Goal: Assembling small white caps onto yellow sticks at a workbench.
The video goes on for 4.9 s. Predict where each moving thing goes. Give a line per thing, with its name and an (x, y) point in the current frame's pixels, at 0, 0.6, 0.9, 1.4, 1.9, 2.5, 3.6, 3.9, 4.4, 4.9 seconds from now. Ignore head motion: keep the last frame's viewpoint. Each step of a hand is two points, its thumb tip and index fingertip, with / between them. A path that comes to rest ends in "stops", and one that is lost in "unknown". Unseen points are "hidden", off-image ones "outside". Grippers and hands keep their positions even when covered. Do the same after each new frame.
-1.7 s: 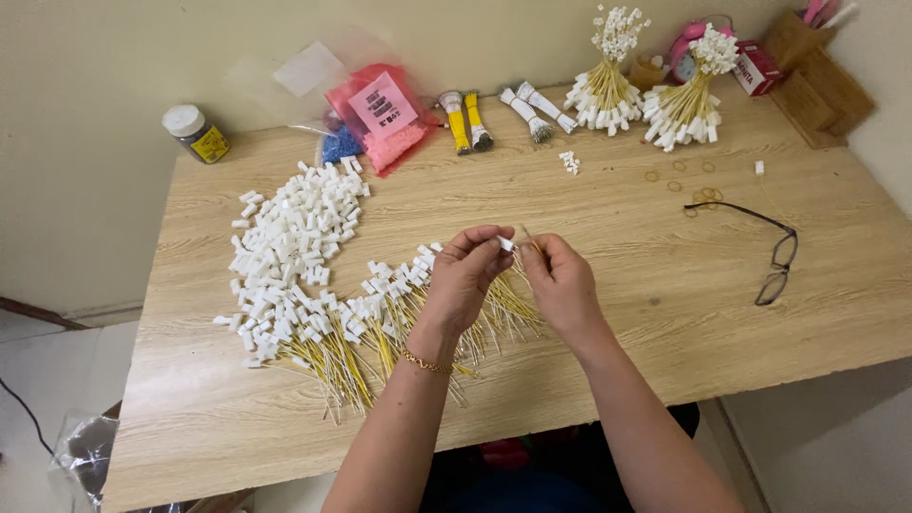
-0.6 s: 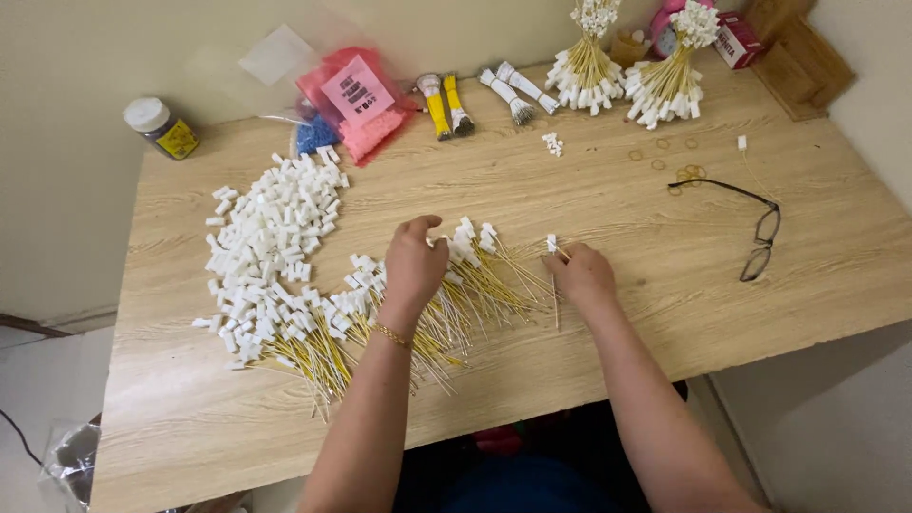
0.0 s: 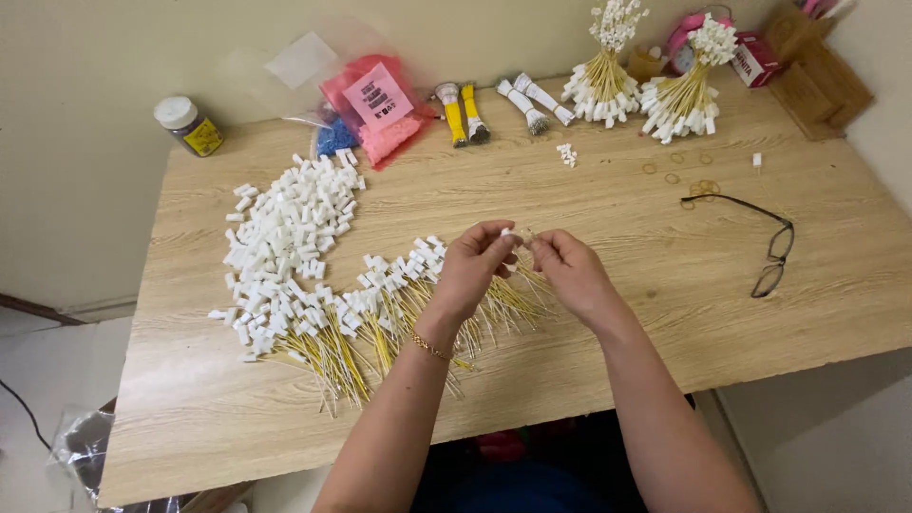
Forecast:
bunch of white-capped yellow sticks: (389, 315) (389, 315) (389, 315) (389, 315) (389, 315) (389, 315) (389, 315) (412, 304) (400, 310) (403, 304)
white-capped yellow stick: (530, 262) (539, 281) (527, 266) (528, 261) (528, 263) (521, 264) (533, 267) hidden hidden hidden
left hand: (513, 240)/(512, 224) (513, 239)/(515, 238) (492, 226)/(496, 223) (491, 224)/(492, 237) (495, 226)/(492, 243) (500, 229)/(491, 244) (396, 300)/(389, 286) (365, 330)/(346, 311) (365, 346)/(327, 333) (367, 358)/(320, 338)
right hand: (536, 244)/(530, 252) (528, 248)/(526, 246) (530, 249)/(529, 248) (521, 251)/(525, 254) (514, 262)/(514, 262) (515, 254)/(515, 257) (609, 241)/(616, 233) (505, 283)/(524, 260) (484, 297)/(510, 269) (469, 304)/(487, 275)

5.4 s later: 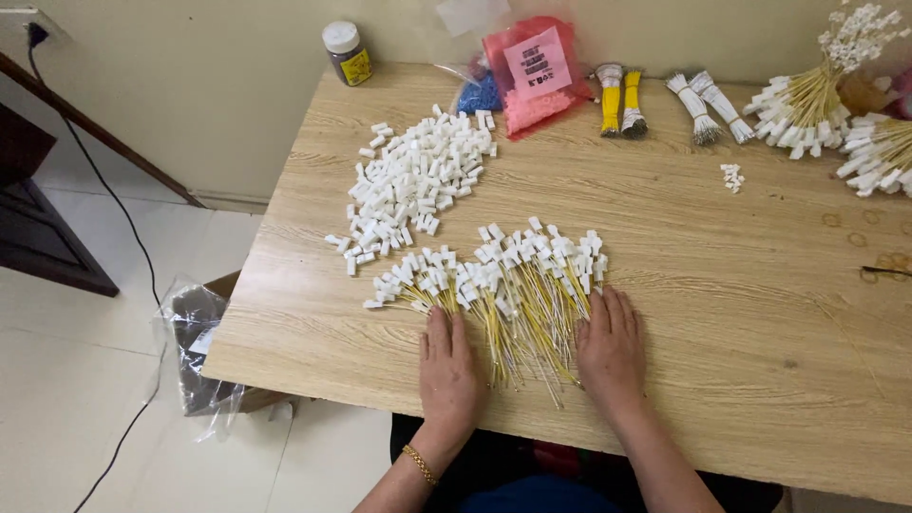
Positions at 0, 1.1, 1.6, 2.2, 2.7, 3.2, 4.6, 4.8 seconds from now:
bunch of white-capped yellow sticks: (506, 285) (570, 273) (566, 265) (610, 255) (632, 250) (622, 243) (620, 225) (624, 222)
left hand: (464, 365)/(455, 314) (563, 348)/(551, 308) (548, 302)/(507, 262) (570, 264)/(566, 210) (623, 276)/(602, 209) (567, 298)/(572, 269) (579, 296)/(573, 251) (585, 313)/(574, 244)
right hand: (586, 324)/(595, 294) (600, 315)/(630, 281) (611, 315)/(627, 289) (585, 336)/(603, 299) (553, 317)/(559, 297) (640, 337)/(655, 322) (646, 318)/(655, 306) (703, 278)/(702, 265)

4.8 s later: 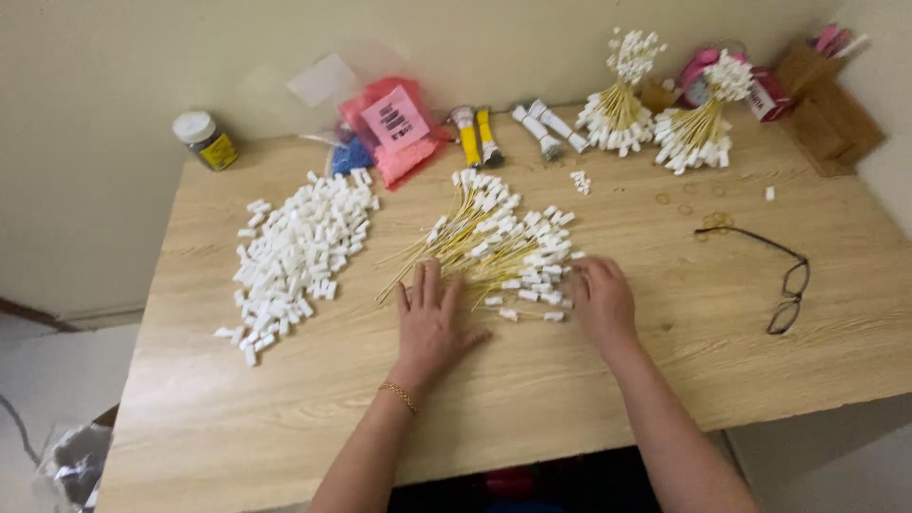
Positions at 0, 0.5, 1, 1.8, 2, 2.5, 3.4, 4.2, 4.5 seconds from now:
bunch of white-capped yellow sticks: (499, 245) (501, 238) (495, 232) stops
handful of tiny white caps: (580, 182) (587, 181) (601, 219) (445, 319) (440, 319) (454, 339) stops
white-capped yellow stick: hidden hidden hidden hidden hidden (425, 263) (497, 290) (531, 326) (529, 355)
left hand: (489, 336)/(461, 276) (493, 298)/(488, 266) (483, 282)/(478, 256) (421, 288)/(423, 258) (398, 302)/(399, 280) (414, 256)/(405, 253) (489, 298)/(486, 292) (498, 320)/(496, 325) (490, 352)/(486, 356)
right hand: (578, 275)/(574, 265) (578, 188)/(576, 178) (592, 223)/(591, 220) (444, 332)/(437, 326) (439, 334)/(432, 329) (512, 328)/(504, 317) (515, 282)/(513, 272) (508, 317)/(503, 317) (500, 349)/(501, 353)

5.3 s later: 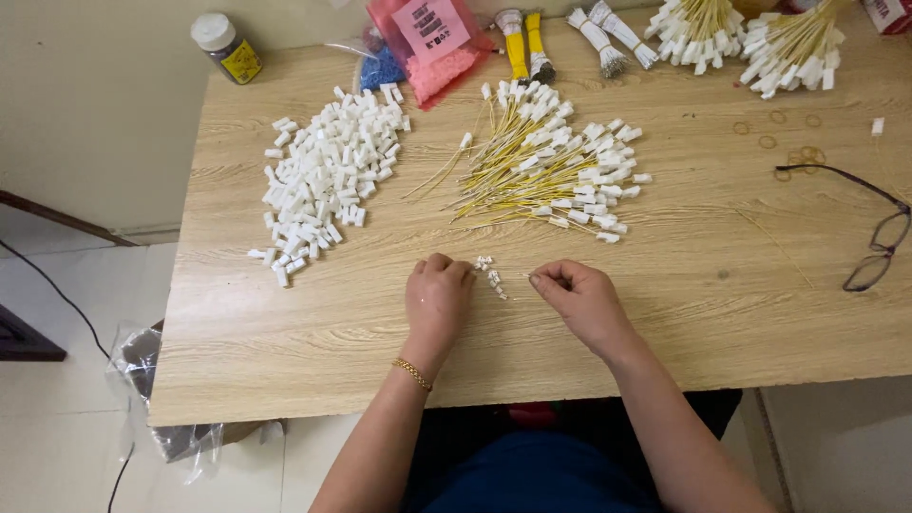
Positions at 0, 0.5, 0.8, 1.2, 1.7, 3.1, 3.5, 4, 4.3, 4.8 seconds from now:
white-capped yellow stick: (573, 286) (558, 270) (556, 231) (572, 232) (571, 245) (578, 247) (579, 247) (583, 252) (581, 249) (589, 248)
tiny white cap: hidden hidden (501, 222) (514, 222) (514, 231) (522, 235) (524, 237) (529, 242) (526, 235) (523, 237)
left hand: (472, 276)/(467, 270) (474, 267)/(468, 264) (493, 225)/(496, 216) (512, 229)/(509, 213) (516, 241)/(514, 219) (516, 240)/(523, 226) (515, 243)/(524, 228) (522, 243)/(527, 232) (518, 239)/(524, 228) (514, 239)/(520, 230)
right hand: (535, 279)/(533, 278) (517, 264)/(516, 259) (521, 229)/(524, 226) (543, 229)/(543, 224) (541, 239)/(544, 243) (551, 241)/(554, 246) (551, 242)/(550, 248) (540, 242)/(542, 246) (546, 238)/(535, 237) (546, 249)/(546, 248)

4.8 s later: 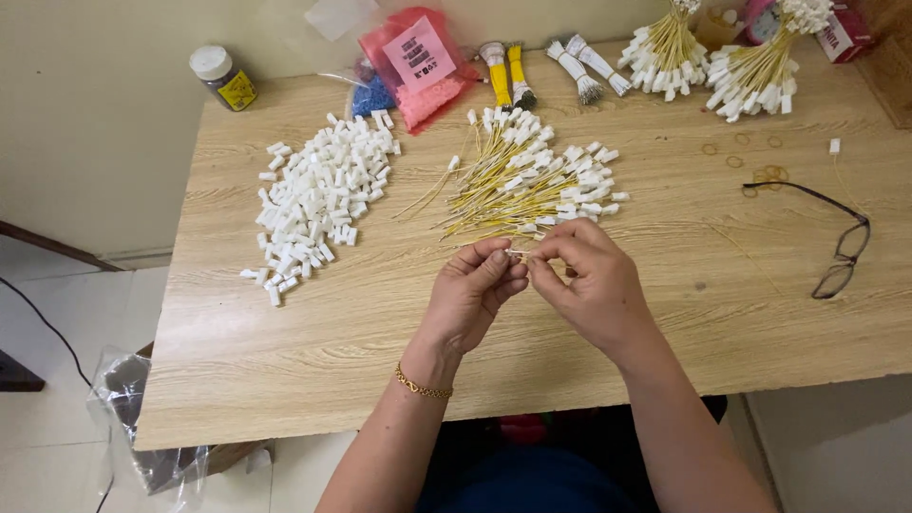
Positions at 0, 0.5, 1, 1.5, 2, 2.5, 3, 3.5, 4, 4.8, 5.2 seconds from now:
white-capped yellow stick: (571, 261) (576, 261) (576, 266) (570, 273) (567, 297) (581, 292) (581, 292) (581, 292) hidden hidden hidden
white-capped yellow stick: (432, 190) (432, 190) (432, 190) (432, 190) (432, 190) (432, 193) (540, 254) (564, 247) (572, 286) (577, 278) (573, 274)
tiny white cap: (510, 252) (514, 257) (518, 261) (522, 267) (517, 290) (531, 282) stops
left hand: (502, 255)/(507, 246) (507, 259)/(512, 250) (510, 263)/(514, 254) (515, 268)/(519, 259) (441, 211)/(422, 198) (428, 205)/(414, 205) (528, 275)/(517, 258) (507, 269)/(509, 274) (512, 274)/(511, 269) (494, 283)/(493, 279) (495, 247)/(504, 237)
right hand: (531, 263)/(532, 262) (539, 259)/(540, 272) (535, 260)/(537, 272) (531, 269)/(534, 271) (529, 296)/(532, 294) (554, 266)/(555, 258) (563, 235)/(561, 227) (583, 237)/(620, 204) (524, 268)/(521, 268) (532, 261)/(531, 257) (531, 263)/(531, 262)

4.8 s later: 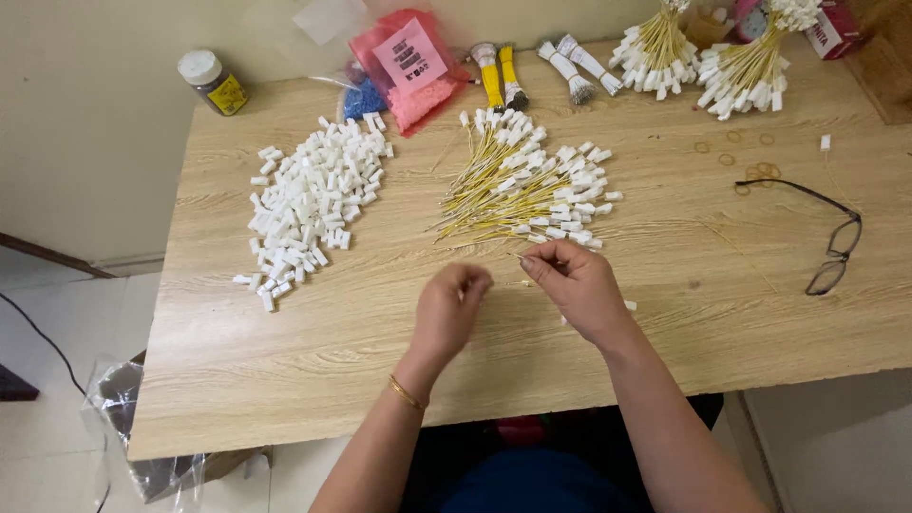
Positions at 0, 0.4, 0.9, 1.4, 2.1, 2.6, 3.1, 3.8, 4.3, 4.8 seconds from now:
white-capped yellow stick: (570, 279) (564, 278) (564, 278) (565, 281) (565, 280) (564, 285) (566, 281) (566, 281) (567, 283) (555, 269)
tiny white cap: hidden (497, 252) (506, 258) (509, 265) (511, 267) (512, 272) (513, 266) (513, 268) (517, 271) (503, 252)
left hand: (489, 284)/(488, 280) (488, 249)/(498, 239) (497, 255)/(505, 246) (500, 259)/(507, 255) (501, 265)/(503, 255) (502, 271)/(498, 255) (501, 267)/(499, 251) (503, 267)/(500, 253) (508, 269)/(504, 253) (493, 254)/(488, 238)
right hand: (525, 262)/(525, 258) (525, 264)/(524, 263) (527, 266)/(529, 272) (530, 271)/(535, 279) (532, 276)/(533, 282) (529, 274)/(535, 283) (533, 269)/(536, 277) (531, 269)/(537, 279) (532, 271)/(537, 279) (534, 254)/(524, 250)

